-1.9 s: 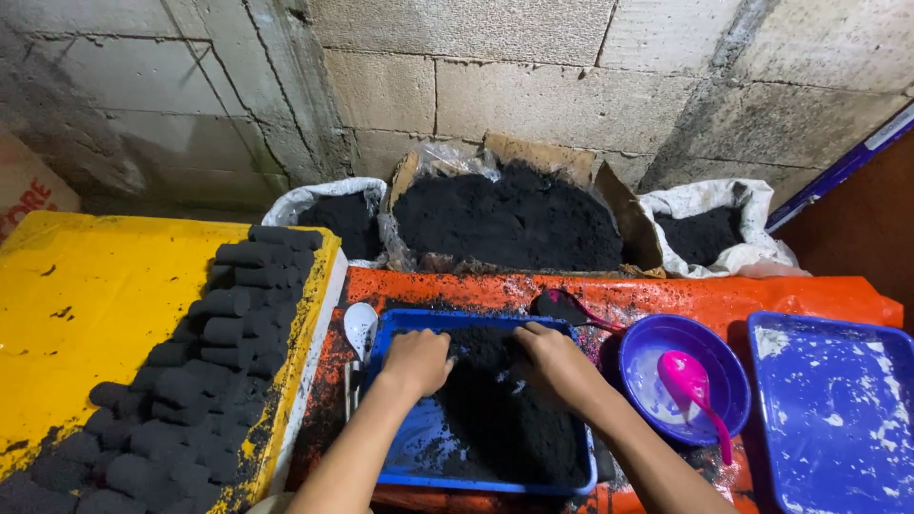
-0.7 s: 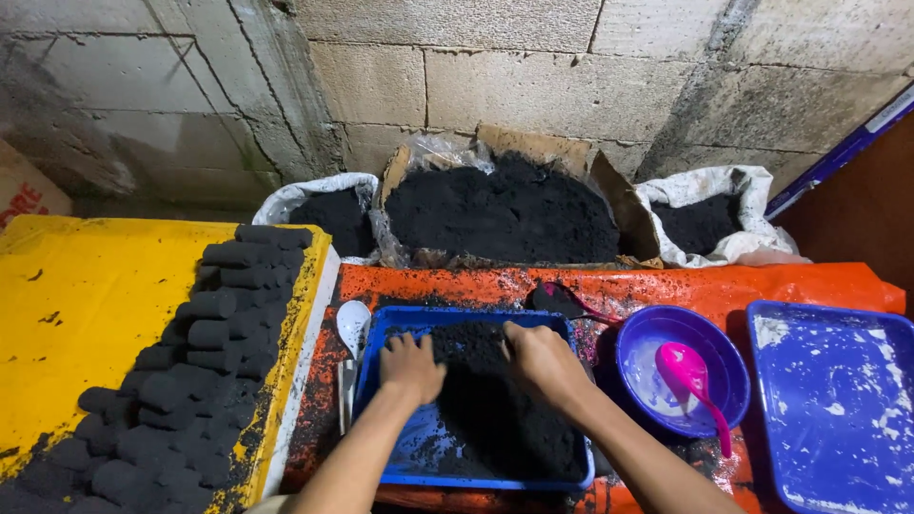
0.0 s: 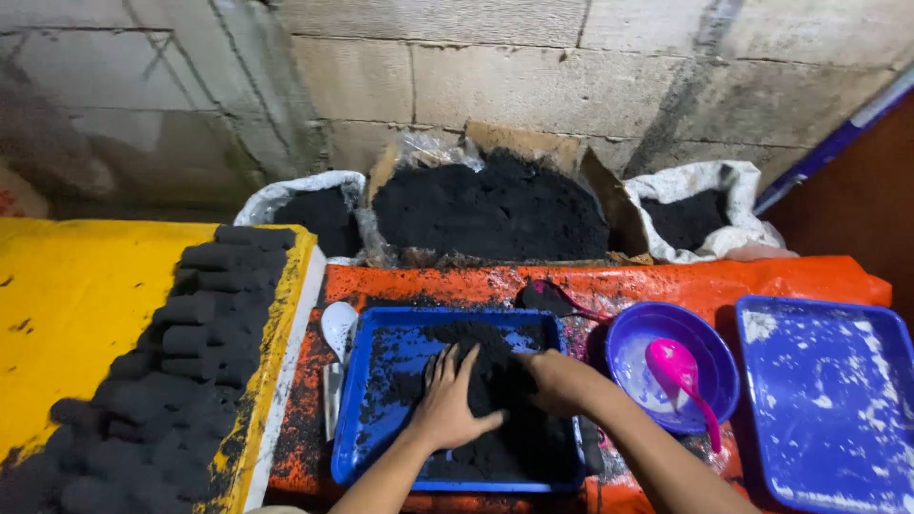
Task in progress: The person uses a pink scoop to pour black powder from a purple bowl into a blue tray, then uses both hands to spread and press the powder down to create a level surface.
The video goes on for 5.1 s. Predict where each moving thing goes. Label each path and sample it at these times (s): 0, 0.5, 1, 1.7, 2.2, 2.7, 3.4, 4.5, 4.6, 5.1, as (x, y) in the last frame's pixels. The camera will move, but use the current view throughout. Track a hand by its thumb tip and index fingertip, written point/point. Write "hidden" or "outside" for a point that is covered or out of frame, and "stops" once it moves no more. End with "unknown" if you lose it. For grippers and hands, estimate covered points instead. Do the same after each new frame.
pile of black powder: (494, 400) (485, 398) (473, 397) (470, 397) (477, 401) stops
left hand: (505, 414)/(477, 344) (463, 385)/(472, 380) (452, 374)/(448, 360) (440, 347)/(436, 335) (438, 360)/(445, 340) (449, 347)/(446, 338) (427, 350)/(429, 346) (450, 343)/(431, 360) (455, 342)/(433, 359) (443, 365)/(439, 329)
right hand: (534, 395)/(513, 372) (517, 390)/(500, 364) (466, 443)/(479, 349) (480, 365)/(486, 364) (496, 356)/(490, 336) (502, 358)/(503, 338) (514, 366)/(505, 346) (478, 347)/(498, 364) (475, 352)/(497, 368) (509, 366)/(494, 358)

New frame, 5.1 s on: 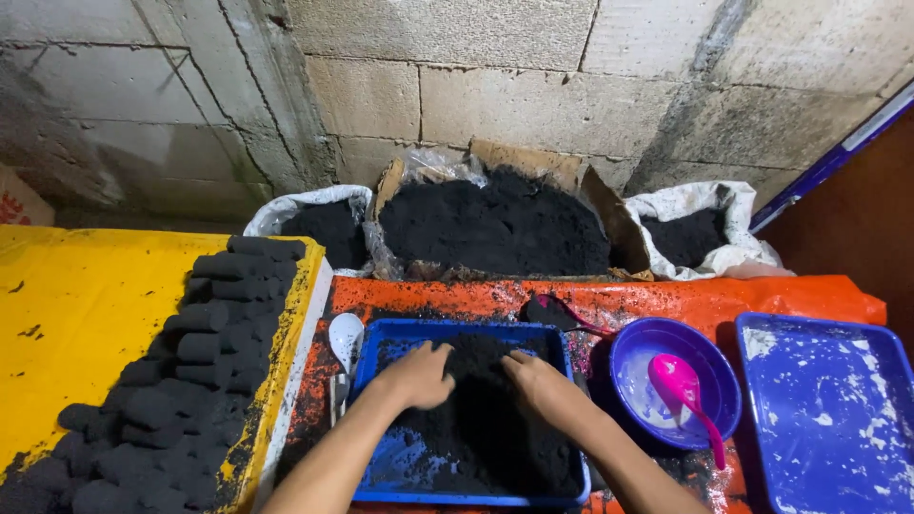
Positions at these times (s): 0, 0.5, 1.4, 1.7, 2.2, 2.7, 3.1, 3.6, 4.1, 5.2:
left hand: (453, 379)/(449, 344) (498, 462)/(474, 371) (447, 425)/(466, 383) (443, 398)/(455, 394) (459, 385)/(458, 374) (449, 371)/(441, 382) (435, 366)/(456, 346) (452, 370)/(437, 368) (439, 368)/(437, 381) (480, 364)/(438, 379)
right hand: (518, 381)/(503, 373) (491, 431)/(524, 372) (495, 407)/(493, 399) (488, 379)/(494, 392) (517, 375)/(519, 377) (518, 383)/(507, 365) (458, 452)/(472, 361) (490, 401)/(483, 395) (486, 371)/(491, 378) (524, 371)/(522, 375)

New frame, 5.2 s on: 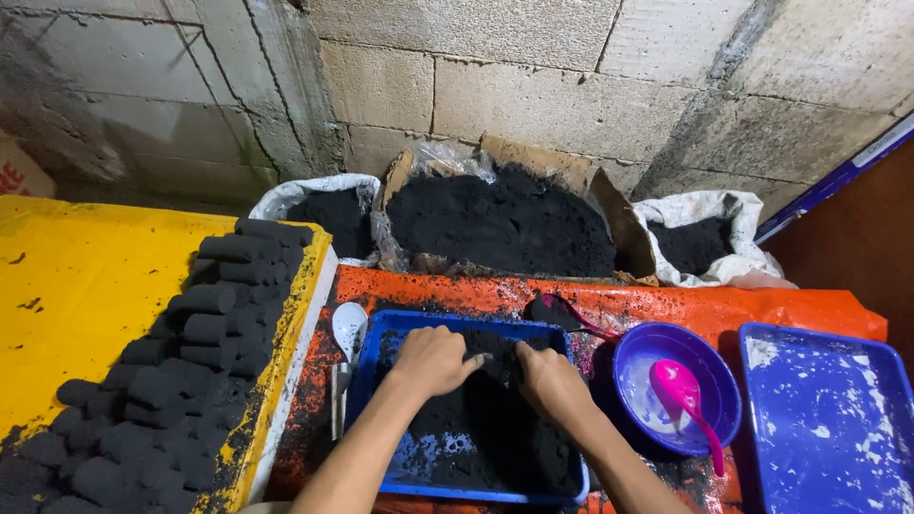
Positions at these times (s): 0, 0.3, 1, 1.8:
left hand: (487, 359)/(444, 372) (442, 369)/(458, 343) (475, 412)/(459, 352) (460, 398)/(467, 387)
right hand: (530, 368)/(528, 373) (512, 374)/(515, 362) (492, 412)/(523, 355) (496, 418)/(512, 398)

